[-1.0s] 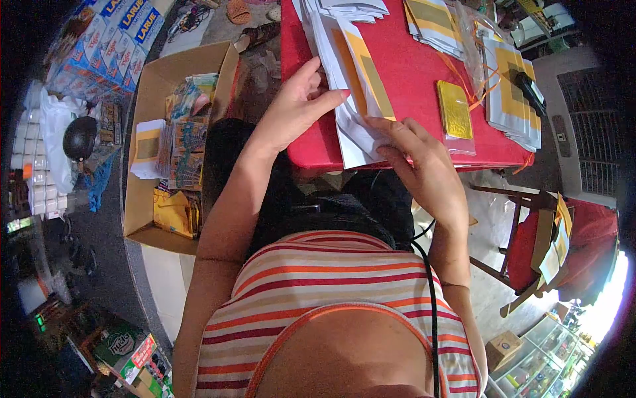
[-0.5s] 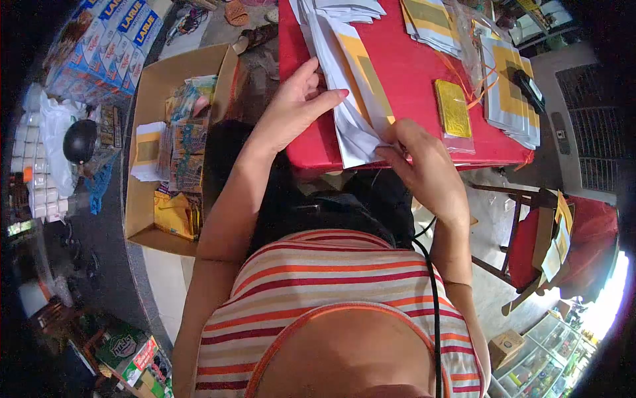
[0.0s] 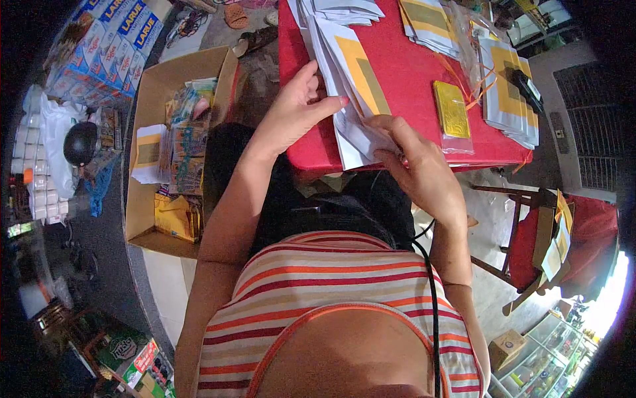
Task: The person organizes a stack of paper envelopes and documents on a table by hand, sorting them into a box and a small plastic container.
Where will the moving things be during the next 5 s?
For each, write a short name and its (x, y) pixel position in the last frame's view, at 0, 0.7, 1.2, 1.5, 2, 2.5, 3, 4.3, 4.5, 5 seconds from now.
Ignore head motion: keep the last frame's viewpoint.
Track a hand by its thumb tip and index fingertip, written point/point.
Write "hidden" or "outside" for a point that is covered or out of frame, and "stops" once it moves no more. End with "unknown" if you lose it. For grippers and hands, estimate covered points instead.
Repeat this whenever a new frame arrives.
stack of white sheets with orange and grey squares: (352, 95) (353, 95) (350, 93) (337, 94) (338, 95) (335, 96) (337, 97) (355, 93) stops
gold foil packet in clear plastic: (451, 112) (451, 112) (451, 112) (451, 112) (453, 107) (447, 104) (474, 86) stops
pile of white sheets with grey squares: (346, 10) (346, 10) (346, 10) (346, 10) (346, 10) (346, 10) (346, 10) (346, 10) (346, 10) outside
left hand: (343, 100)/(339, 62) (344, 94)/(340, 63) (339, 95)/(340, 63) (325, 99)/(306, 55) (354, 141)/(353, 85) (354, 144)/(352, 89) (353, 143)/(350, 88) (380, 127)/(385, 102) (381, 128)/(386, 104) outside
right hand: (383, 153)/(378, 125) (382, 155)/(383, 138) (379, 155)/(389, 148) (381, 153)/(389, 147) (415, 128)/(436, 105) (440, 129)/(457, 109) (466, 98)/(479, 89) (426, 141)/(414, 120) (426, 140)/(415, 121) (421, 143)/(414, 125)

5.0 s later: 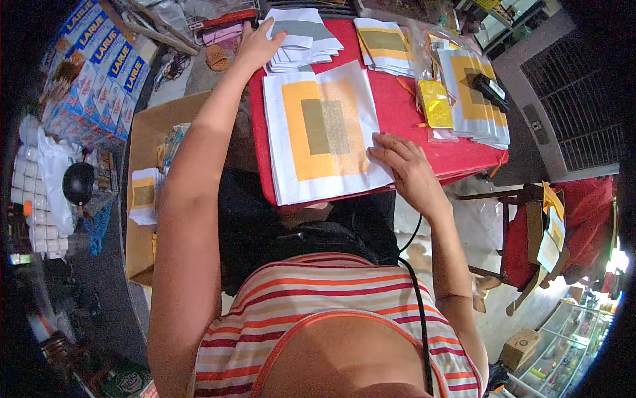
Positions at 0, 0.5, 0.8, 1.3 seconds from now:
stack of white sheets with orange and grey squares: (323, 131) (327, 135) (326, 133) (310, 137)
left hand: (285, 34)/(272, 17) (311, 52)/(297, 43) (331, 65)/(296, 44) (331, 88)/(301, 47)
right hand: (385, 166)/(375, 151) (389, 163)/(374, 141) (372, 131)/(373, 115) (418, 108)/(434, 88)

